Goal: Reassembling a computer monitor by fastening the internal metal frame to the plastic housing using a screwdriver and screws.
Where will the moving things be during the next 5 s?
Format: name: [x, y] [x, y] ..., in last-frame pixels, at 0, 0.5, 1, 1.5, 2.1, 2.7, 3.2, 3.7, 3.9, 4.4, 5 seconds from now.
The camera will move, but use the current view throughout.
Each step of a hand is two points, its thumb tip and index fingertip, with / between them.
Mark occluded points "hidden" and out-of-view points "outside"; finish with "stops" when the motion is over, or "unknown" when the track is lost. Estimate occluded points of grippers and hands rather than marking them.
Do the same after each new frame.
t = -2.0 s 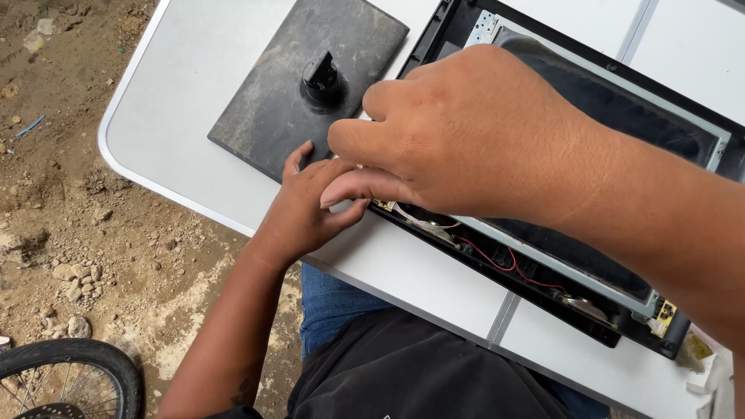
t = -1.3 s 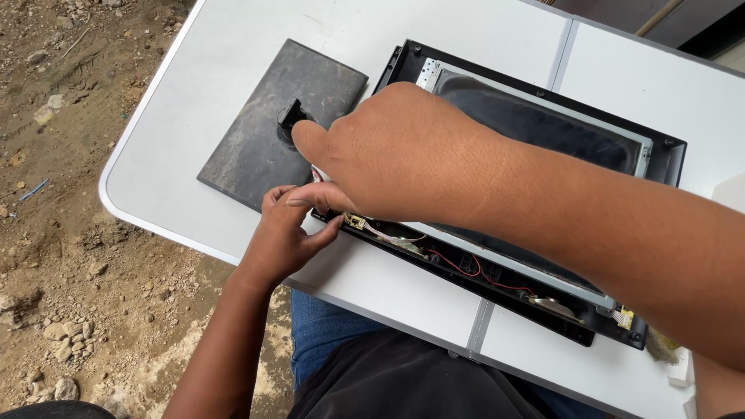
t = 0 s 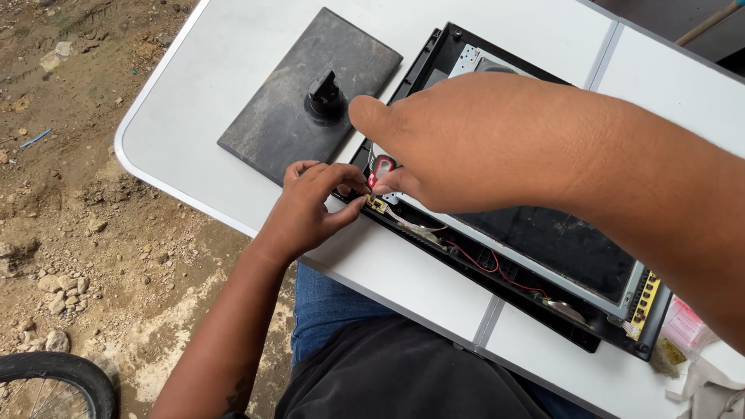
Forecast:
stars-and-stripes screwdriver: [381, 169] [378, 167] [375, 152] [377, 164] [379, 178] [383, 154] [389, 165] [391, 170] [395, 150] [391, 162] [387, 171]
left hand: [365, 203]/[366, 191] [362, 202]/[364, 192] [364, 203]/[365, 191] [365, 202]/[364, 182] [365, 203]/[365, 191] [364, 203]/[363, 190] [369, 201]/[369, 192] [360, 201]/[375, 199] [356, 201]/[380, 198] stops
right hand: [381, 187]/[396, 140] [351, 144]/[417, 103] [390, 158]/[375, 114] [345, 181]/[417, 144] [398, 190]/[388, 155] [369, 187]/[394, 105] [393, 187]/[409, 143] [380, 190]/[427, 135] [375, 167]/[435, 121] [372, 189]/[432, 137] [384, 197]/[412, 153]

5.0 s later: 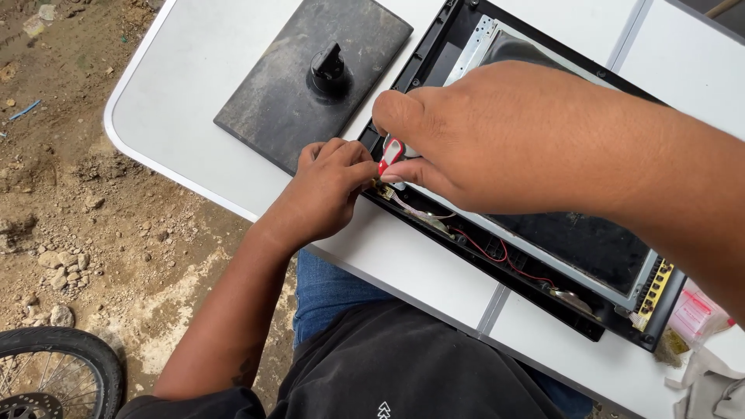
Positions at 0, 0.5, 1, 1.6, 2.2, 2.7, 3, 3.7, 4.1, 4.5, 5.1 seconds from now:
stars-and-stripes screwdriver: [393, 152] [392, 148] [401, 140] [397, 168] [488, 153] [598, 135] [661, 270] [717, 388] [715, 385] [725, 383] [725, 371]
left hand: [353, 181]/[379, 184] [351, 180]/[375, 187] [361, 179]/[379, 187] [351, 180]/[361, 192] [349, 180]/[380, 183] [365, 181]/[388, 166] [368, 157]/[387, 141] [392, 199]/[397, 187] [389, 203]/[396, 190] [422, 191]/[414, 151] [452, 151]/[450, 112]
right hand: [390, 181]/[421, 132] [373, 178]/[424, 115] [377, 155]/[442, 109] [397, 190]/[413, 151] [379, 114]/[451, 152] [666, 96]/[673, 115] unknown

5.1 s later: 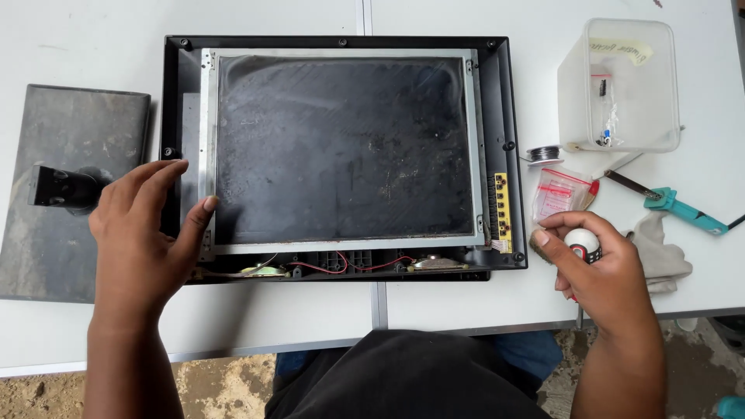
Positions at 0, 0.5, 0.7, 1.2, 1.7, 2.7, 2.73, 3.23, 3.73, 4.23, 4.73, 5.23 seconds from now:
stars-and-stripes screwdriver: [579, 258] [551, 257] [549, 265] [537, 257] [549, 255] [651, 197] [646, 194] [609, 189] [568, 230] [573, 231] [563, 249] [562, 252]
clear plastic container: [619, 87] [619, 87] [619, 87] [619, 87] [619, 87] [619, 87] [619, 87] [605, 109] [602, 140] [593, 133] [595, 162] [594, 160]
left hand: [215, 207]/[191, 173] [318, 274]/[290, 222] [318, 297]/[292, 247] [330, 344]/[351, 322] [405, 350]/[415, 284] [93, 200]/[69, 178] [100, 194]/[71, 171] [106, 190]/[129, 226] [158, 164]/[173, 212] [237, 169]/[233, 153] [247, 167]/[250, 162] [329, 196]/[331, 160]
right hand: [539, 234]/[543, 232] [514, 245]/[524, 248] [511, 248]/[520, 250] [506, 233]/[514, 227] [518, 239]/[522, 233] [607, 195]/[617, 164] [607, 190]/[621, 151] [595, 173]/[600, 161] [577, 224]/[565, 197] [574, 211]/[569, 191] [571, 227]/[555, 212] [560, 225]/[553, 215]

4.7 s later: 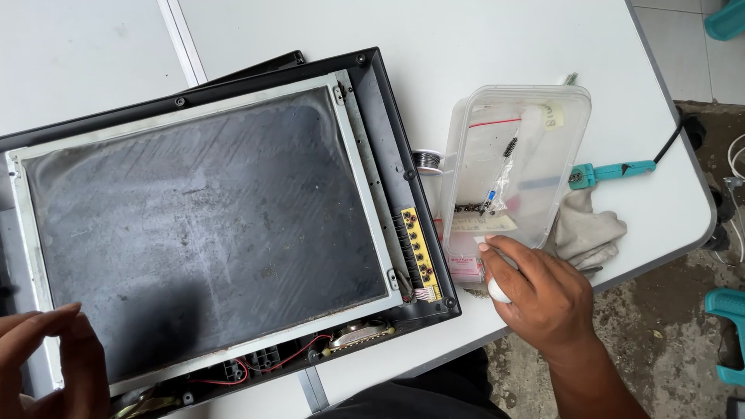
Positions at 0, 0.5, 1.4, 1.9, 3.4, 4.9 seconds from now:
stars-and-stripes screwdriver: [501, 290] [500, 293] [606, 348] [591, 365] [580, 374] [627, 241]
clear plastic container: [512, 180] [511, 179] [503, 206] [464, 253] [446, 264] [480, 98]
left hand: [77, 314]/[76, 311] [202, 314]/[190, 271] [474, 269]/[467, 284] [458, 285]/[462, 294] [448, 315]/[461, 312] [255, 339]/[247, 335]
right hand: [505, 258]/[483, 248] [493, 258]/[481, 251] [527, 330]/[515, 335] [501, 366]/[502, 381] [489, 375]/[489, 388] [653, 217]/[638, 213]

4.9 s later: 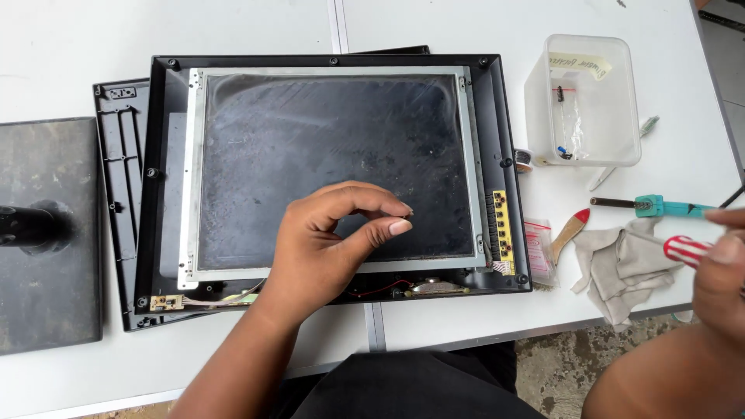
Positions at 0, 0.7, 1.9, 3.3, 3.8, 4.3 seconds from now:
stars-and-stripes screwdriver: [696, 253] [564, 257] [553, 260] [524, 244] [520, 249] [539, 255]
small black screw: [411, 215] [402, 222] [397, 233] [387, 252] [392, 243] [416, 250]
left hand: [404, 224]/[400, 218] [396, 233]/[392, 224] [377, 230]/[388, 241] [361, 243]/[381, 256] [362, 235]/[385, 243] [409, 257]/[404, 213]
right hand: [728, 230]/[709, 230] [625, 261]/[604, 241] [597, 267]/[585, 244] [560, 228]/[517, 230] [559, 255]/[521, 234] [586, 260]/[556, 240]

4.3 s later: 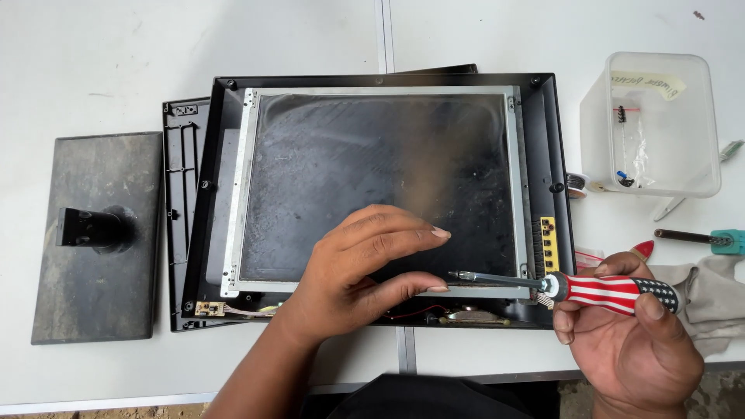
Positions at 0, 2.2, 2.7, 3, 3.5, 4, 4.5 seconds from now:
stars-and-stripes screwdriver: [591, 291] outside [734, 414] [717, 406] [613, 270] [628, 283] [621, 263]
small black screw: [453, 274] [541, 351] [541, 340] [541, 331] [522, 254] [522, 263] [522, 257]
left hand: [445, 287]/[443, 241] [480, 314]/[512, 283] [490, 305]/[518, 276] [487, 301]/[518, 274] [484, 299]/[517, 274] [480, 302]/[514, 277] [479, 306]/[515, 281]
right hand: [649, 302]/[613, 275] outside unknown

